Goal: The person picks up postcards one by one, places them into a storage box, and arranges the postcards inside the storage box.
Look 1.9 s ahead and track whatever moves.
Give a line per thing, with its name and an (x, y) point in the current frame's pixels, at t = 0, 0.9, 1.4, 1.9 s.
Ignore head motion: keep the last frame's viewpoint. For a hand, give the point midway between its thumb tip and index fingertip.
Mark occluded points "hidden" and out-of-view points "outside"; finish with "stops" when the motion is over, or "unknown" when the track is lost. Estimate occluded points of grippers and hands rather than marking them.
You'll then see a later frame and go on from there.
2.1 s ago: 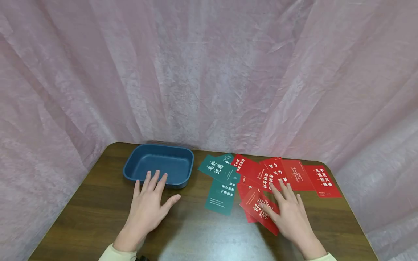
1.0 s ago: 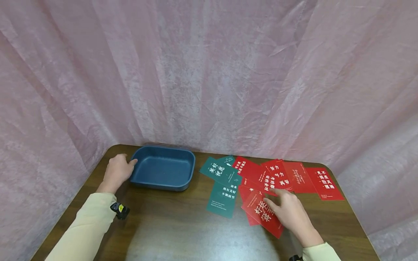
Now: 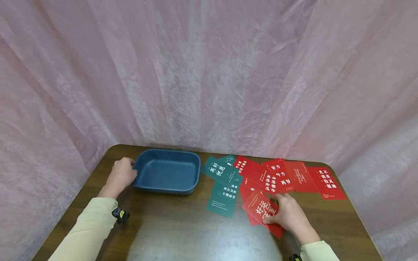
red postcard reading 好运将至: (265, 212) (267, 213) (269, 205) (259, 185)
right hand: (264, 207) (269, 210) (272, 199) (262, 179)

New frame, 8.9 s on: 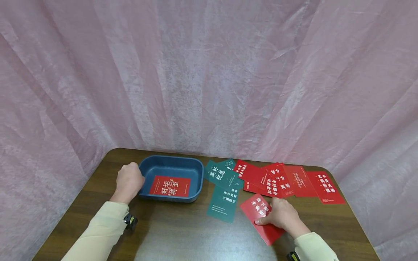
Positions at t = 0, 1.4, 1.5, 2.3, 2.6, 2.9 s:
red postcard reading 当下如水 未来如诗: (263, 218) (255, 209) (255, 207) (248, 184) (235, 172) (216, 168)
right hand: (261, 213) (260, 204) (260, 200) (252, 179) (239, 168) (221, 163)

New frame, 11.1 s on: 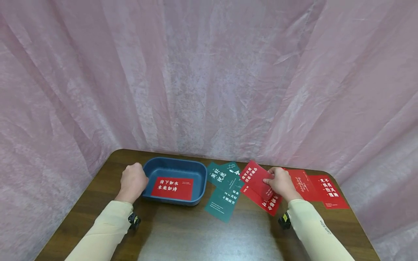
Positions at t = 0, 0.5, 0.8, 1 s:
red postcard reading 你可以哭 但是不能怂: (259, 181) (260, 173) (257, 167) (249, 162)
right hand: (263, 177) (263, 169) (260, 163) (253, 158)

